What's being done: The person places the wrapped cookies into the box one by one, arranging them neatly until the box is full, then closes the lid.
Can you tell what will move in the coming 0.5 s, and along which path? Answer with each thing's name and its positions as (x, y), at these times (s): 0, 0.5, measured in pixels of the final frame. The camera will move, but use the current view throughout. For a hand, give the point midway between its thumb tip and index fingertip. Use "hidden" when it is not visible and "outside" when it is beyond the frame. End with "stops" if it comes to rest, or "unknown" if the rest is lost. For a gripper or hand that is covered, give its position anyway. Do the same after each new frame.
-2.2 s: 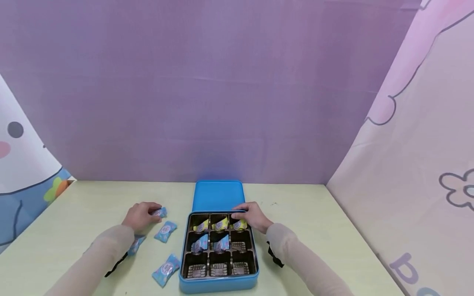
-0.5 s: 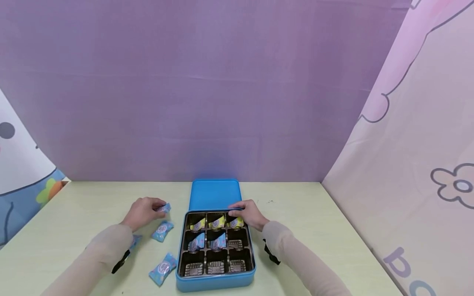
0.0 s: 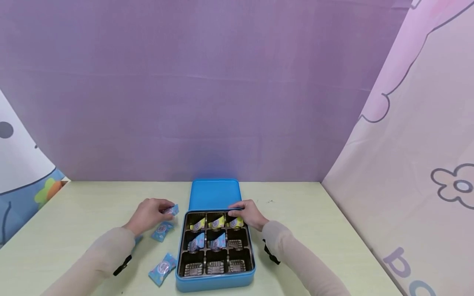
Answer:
left hand: (173, 212) (183, 213)

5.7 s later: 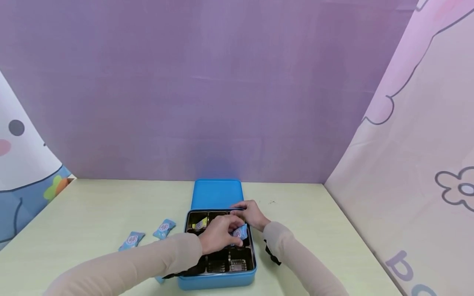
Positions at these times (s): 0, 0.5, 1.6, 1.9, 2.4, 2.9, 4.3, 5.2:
left hand: (243, 235) (244, 238) (241, 234) (235, 230) (216, 217) (193, 214) (133, 236) (133, 237)

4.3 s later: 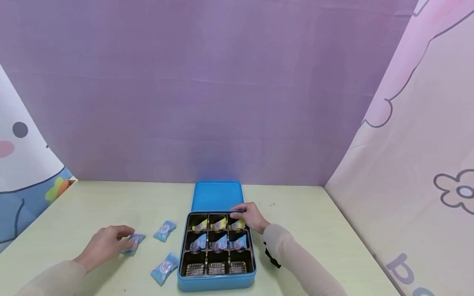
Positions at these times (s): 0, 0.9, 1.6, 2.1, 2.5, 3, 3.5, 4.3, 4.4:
blue wrapped cookie: (133, 243) (135, 239) (135, 239) (136, 238) (136, 237) (136, 238) (134, 234) (150, 229) (153, 230)
left hand: (134, 237) (134, 238) (135, 238) (138, 237) (137, 239) (136, 239) (135, 234) (152, 231) (155, 232)

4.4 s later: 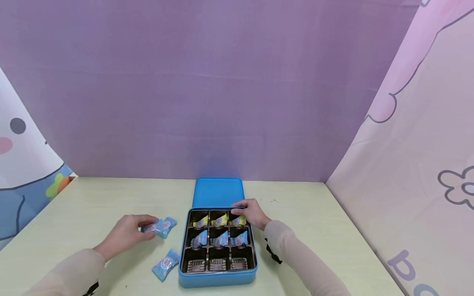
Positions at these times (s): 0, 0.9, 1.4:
blue wrapped cookie: (153, 227) (170, 231) (175, 232)
left hand: (155, 228) (173, 232) (177, 233)

